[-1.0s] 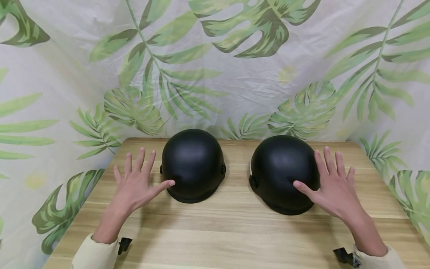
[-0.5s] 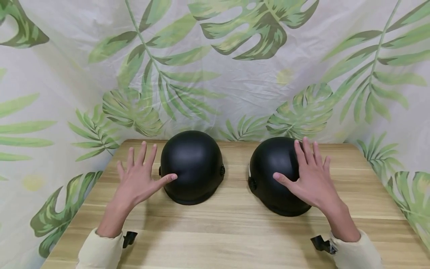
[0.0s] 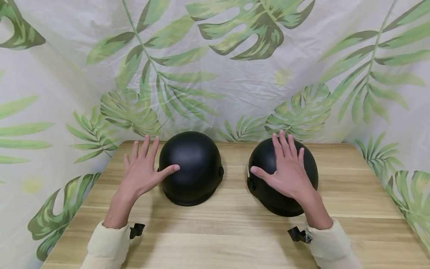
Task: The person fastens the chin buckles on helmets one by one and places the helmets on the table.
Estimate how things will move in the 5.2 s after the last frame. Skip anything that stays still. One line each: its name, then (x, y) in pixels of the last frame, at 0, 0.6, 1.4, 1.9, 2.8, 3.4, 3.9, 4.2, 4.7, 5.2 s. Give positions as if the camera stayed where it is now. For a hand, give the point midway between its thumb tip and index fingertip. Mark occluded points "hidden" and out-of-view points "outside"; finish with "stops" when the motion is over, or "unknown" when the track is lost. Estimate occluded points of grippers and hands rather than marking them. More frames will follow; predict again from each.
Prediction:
black helmet with chin strap: (191, 168) (191, 168) (191, 168) (191, 168) (191, 169) (187, 166) (186, 165) (185, 164) (182, 162) (183, 160)
left hand: (161, 151) (160, 148) (159, 147) (157, 150) (157, 157) (156, 151) (155, 147) (155, 146) (155, 142) (158, 141)

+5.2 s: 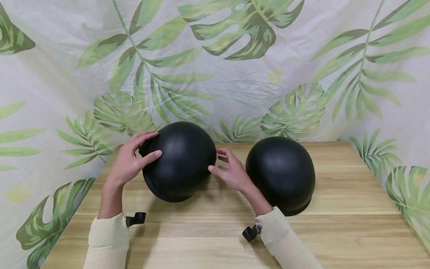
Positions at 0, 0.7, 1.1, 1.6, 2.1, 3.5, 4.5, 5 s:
black helmet with chin strap: (179, 161) (182, 159) (184, 158) (185, 158) (186, 160) (191, 162) (198, 167) (194, 169)
left hand: (153, 143) (155, 141) (151, 139) (153, 138) (160, 138) (172, 139) (163, 151) (159, 149)
right hand: (205, 156) (203, 154) (205, 155) (205, 154) (205, 152) (202, 150) (213, 144) (212, 149)

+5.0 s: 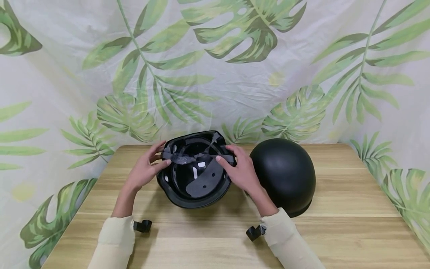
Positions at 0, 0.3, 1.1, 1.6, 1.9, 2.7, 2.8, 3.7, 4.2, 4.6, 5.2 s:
left hand: (161, 149) (161, 152) (156, 155) (158, 157) (160, 157) (150, 154) (149, 155) (152, 159) (154, 158) (146, 153) (155, 156)
right hand: (213, 151) (213, 153) (215, 163) (217, 163) (219, 163) (208, 152) (200, 150) (165, 150) (166, 151) (174, 144) (169, 156)

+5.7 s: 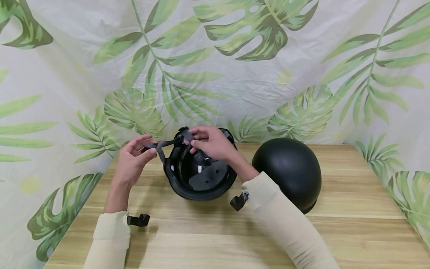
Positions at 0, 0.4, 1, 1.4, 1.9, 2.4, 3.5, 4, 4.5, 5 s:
left hand: (148, 143) (147, 138) (142, 130) (156, 132) (179, 143) (185, 148) (189, 142) (189, 143) (192, 149) (196, 152)
right hand: (181, 138) (198, 131) (212, 131) (208, 137) (206, 144) (204, 148) (208, 147) (206, 151) stops

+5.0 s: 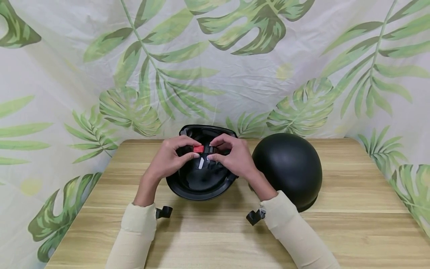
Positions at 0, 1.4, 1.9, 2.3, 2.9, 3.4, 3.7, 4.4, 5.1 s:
left hand: (193, 151) (194, 151) (193, 151) (193, 154) (192, 157) (180, 153) (170, 152) (163, 154) (158, 148)
right hand: (202, 150) (201, 150) (200, 151) (202, 156) (201, 158) (214, 152) (222, 156) (223, 154) (219, 159)

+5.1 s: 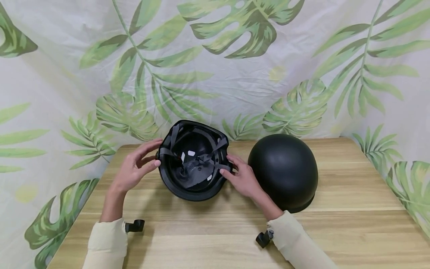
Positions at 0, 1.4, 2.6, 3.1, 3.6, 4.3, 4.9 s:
left hand: (154, 151) (160, 147) (162, 146) stops
right hand: (216, 161) (213, 168) (212, 177) (212, 177) (204, 153) (182, 139) (185, 138)

